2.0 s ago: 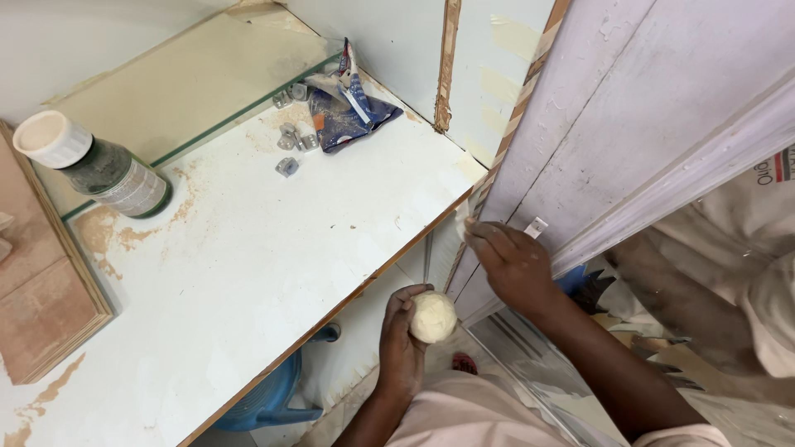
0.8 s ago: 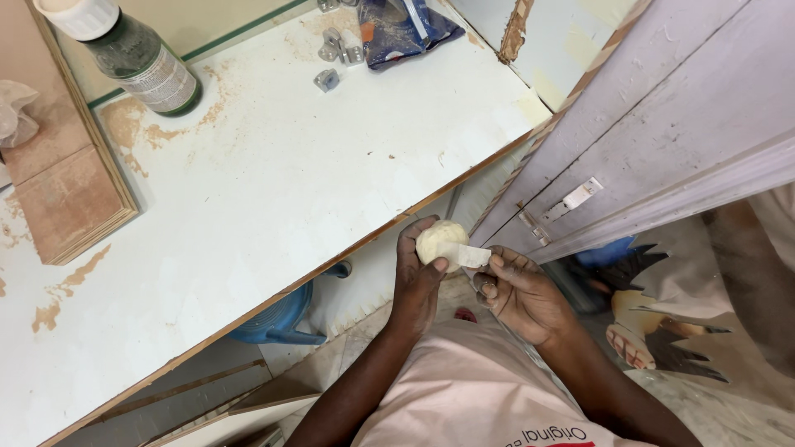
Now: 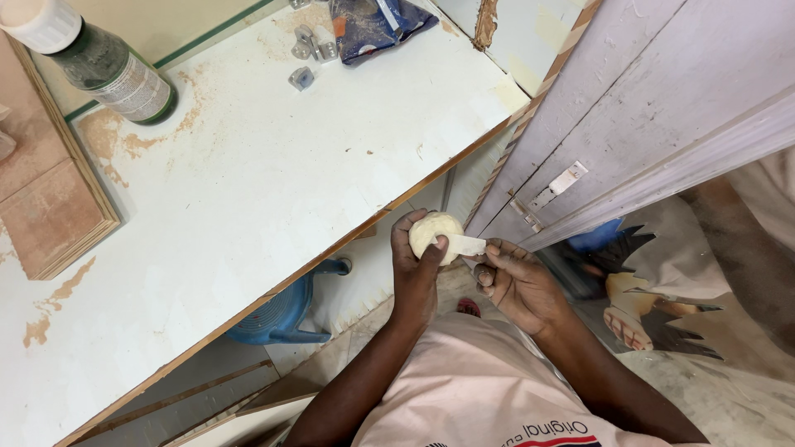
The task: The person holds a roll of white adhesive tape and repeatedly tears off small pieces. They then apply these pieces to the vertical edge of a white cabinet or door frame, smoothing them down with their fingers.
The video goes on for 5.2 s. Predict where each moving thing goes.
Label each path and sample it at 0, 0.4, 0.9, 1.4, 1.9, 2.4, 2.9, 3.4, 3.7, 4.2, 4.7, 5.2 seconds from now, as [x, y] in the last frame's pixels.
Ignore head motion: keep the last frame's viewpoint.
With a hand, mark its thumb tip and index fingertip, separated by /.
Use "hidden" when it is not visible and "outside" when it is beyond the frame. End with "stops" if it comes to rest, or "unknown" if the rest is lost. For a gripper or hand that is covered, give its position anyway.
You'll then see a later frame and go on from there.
ball of cream masking tape: [435, 237] [439, 240] [447, 244] [454, 247] [452, 260] [455, 291] [454, 277] [457, 265] [454, 263] [454, 269] [451, 268] [456, 272]
left hand: [441, 238]/[424, 214] [444, 242]/[427, 217] [435, 234]/[430, 221] [426, 232]/[436, 219] [443, 231]/[447, 223] [447, 244]/[457, 246] [431, 242]/[455, 246] [447, 251]/[443, 233] [473, 282]/[450, 233] [480, 292]/[440, 241] [474, 287]/[445, 233] [479, 290]/[452, 239]
right hand: [496, 250]/[487, 249] [491, 245]/[487, 249] [480, 247]/[480, 249] [481, 251]/[469, 217] [440, 297]/[457, 251] [521, 196]/[485, 174] [515, 66]/[523, 69] [513, 69]/[513, 61] [522, 89]/[528, 82] [520, 95]/[526, 85] [527, 92]/[524, 76] [540, 75]/[522, 54]

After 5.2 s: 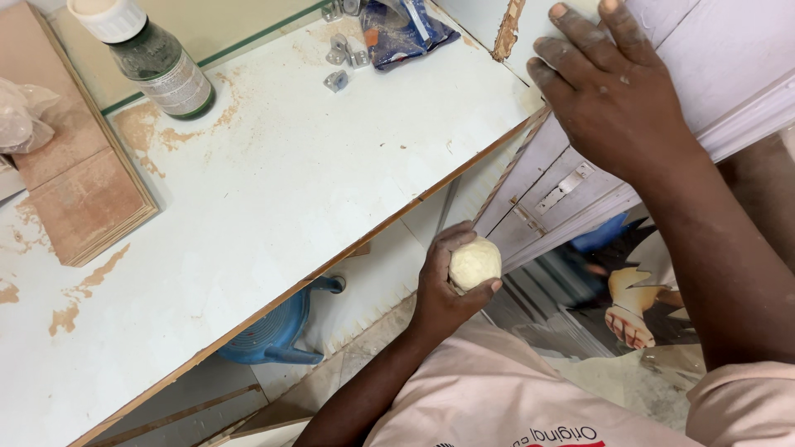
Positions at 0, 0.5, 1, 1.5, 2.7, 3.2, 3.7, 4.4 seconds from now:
ball of cream masking tape: [476, 266] [479, 270] [473, 270] [457, 253] [468, 256] [476, 249] [453, 256] [430, 262]
strip of masking tape: hidden hidden [543, 111] [540, 133] hidden [533, 133] [531, 134] [423, 231]
left hand: [498, 283]/[472, 234] [494, 285]/[478, 240] [479, 271]/[480, 244] [461, 254]/[457, 228] [480, 266]/[466, 230] [485, 242]/[483, 228] [537, 135]/[522, 135] [429, 242]/[436, 245]
right hand: [560, 78]/[543, 62] [553, 91]/[552, 98] [572, 117]/[566, 114] [563, 150]/[562, 155] [482, 162]/[490, 147] [533, 163]/[547, 169] [533, 167]/[536, 162] [447, 233]/[448, 232]

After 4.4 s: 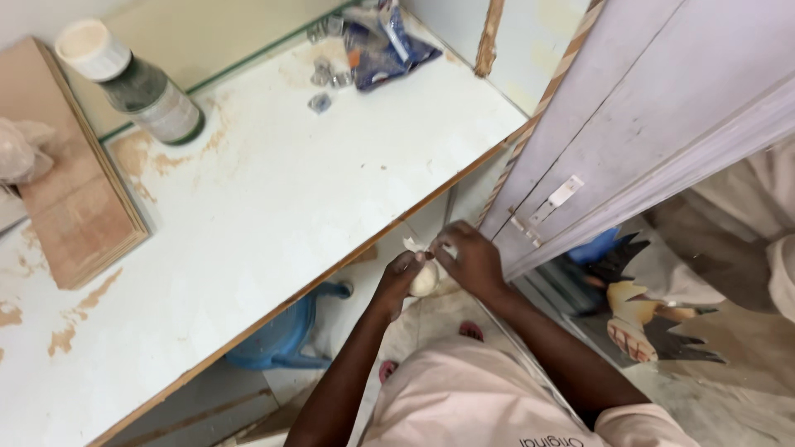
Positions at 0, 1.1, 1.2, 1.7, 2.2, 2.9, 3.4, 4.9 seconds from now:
ball of cream masking tape: [422, 277] [441, 257] [437, 254] [445, 249] [451, 257] [449, 268] [465, 267] outside
strip of masking tape: [414, 246] [477, 246] [485, 241] [472, 254] [474, 253] [469, 261] hidden hidden
left hand: [420, 257]/[429, 259] [442, 253]/[448, 235] [435, 249]/[440, 230] [449, 273]/[447, 226] [464, 263]/[462, 240] [448, 266]/[449, 238] [447, 250]/[459, 228] outside
right hand: [436, 249]/[438, 247] [491, 240]/[486, 248] [501, 237]/[496, 244] [488, 247]/[487, 259] [492, 236]/[495, 248] [477, 251]/[477, 252] [494, 254]/[475, 245] unknown

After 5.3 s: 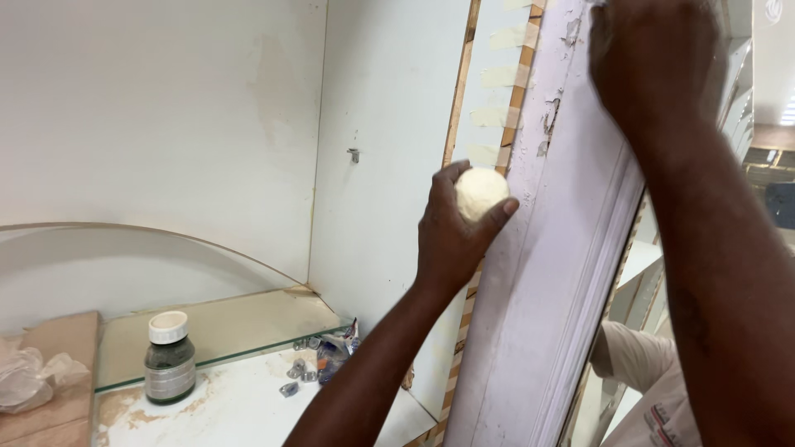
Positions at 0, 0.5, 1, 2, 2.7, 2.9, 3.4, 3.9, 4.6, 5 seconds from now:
ball of cream masking tape: [481, 195] [489, 124] [511, 72] [519, 78] [521, 76] [523, 74] [521, 75] [519, 78] [525, 88] [522, 88]
left hand: [514, 204]/[462, 168] [499, 124]/[473, 98] [501, 57]/[502, 42] [527, 63]/[515, 42] [531, 66]/[520, 42] [530, 65]/[521, 39] [527, 64]/[518, 40] [528, 71]/[515, 47] [552, 96]/[517, 49] [554, 104]/[508, 38]

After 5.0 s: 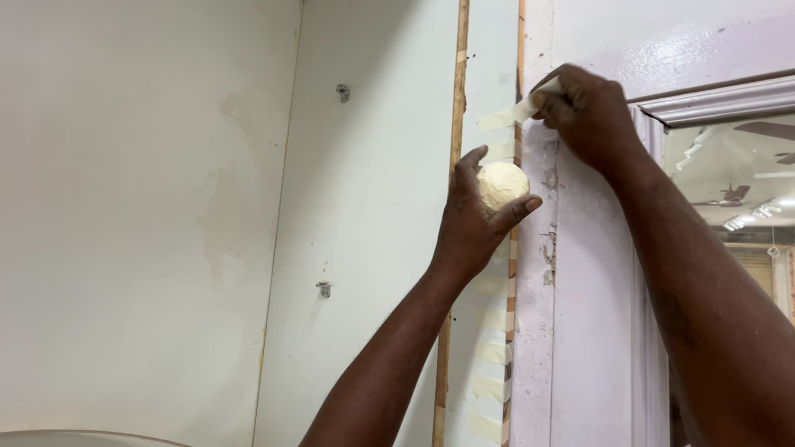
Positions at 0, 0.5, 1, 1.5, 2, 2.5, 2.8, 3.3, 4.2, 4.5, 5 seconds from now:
ball of cream masking tape: [502, 187] [498, 187] [493, 185] [482, 196] [480, 202] [488, 195] [490, 207] [493, 203] [506, 207] stops
strip of masking tape: [532, 103] [523, 147] [525, 188] [507, 188] hidden hidden hidden hidden hidden hidden hidden
left hand: [538, 200]/[478, 147] [542, 207]/[472, 126] [505, 188]/[474, 133] [508, 201]/[478, 159] [486, 170]/[477, 173] [523, 215]/[484, 170] [484, 170]/[489, 176] [512, 199]/[506, 190] [534, 227]/[508, 191] stops
right hand: [541, 91]/[544, 96] [532, 144]/[528, 140] [519, 207]/[508, 176] [509, 205]/[510, 182] [514, 215]/[508, 219] [533, 120]/[517, 123] [509, 132]/[499, 134] [504, 109]/[493, 113] [486, 106]/[489, 111] [513, 90]/[505, 97] [518, 96]/[508, 104]

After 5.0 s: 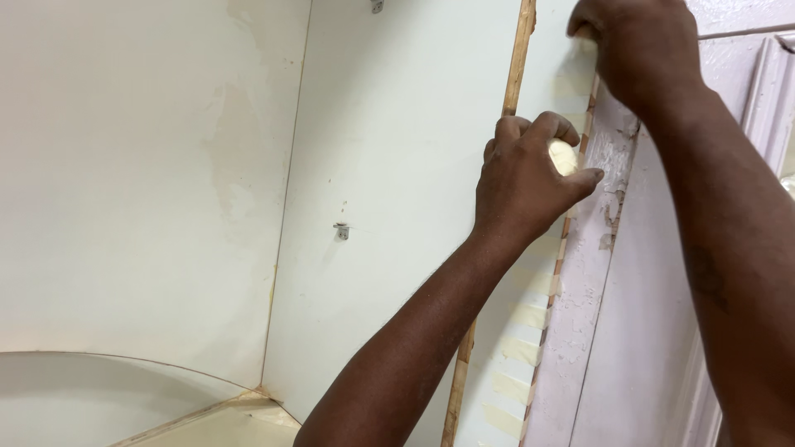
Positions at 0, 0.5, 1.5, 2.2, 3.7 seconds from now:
ball of cream masking tape: [562, 158] [559, 165] [541, 166] [524, 163] [553, 202]
strip of masking tape: [584, 35] [630, 33] hidden [612, 153] hidden
left hand: [595, 182]/[567, 139] [596, 199]/[564, 141] [564, 187]/[535, 127] [559, 183]/[510, 119] [579, 243]/[548, 158]
right hand: [596, 12]/[580, 24] [620, 5]/[637, 11] [706, 4]/[687, 7] [574, 153]/[571, 149] [583, 159]/[553, 156]

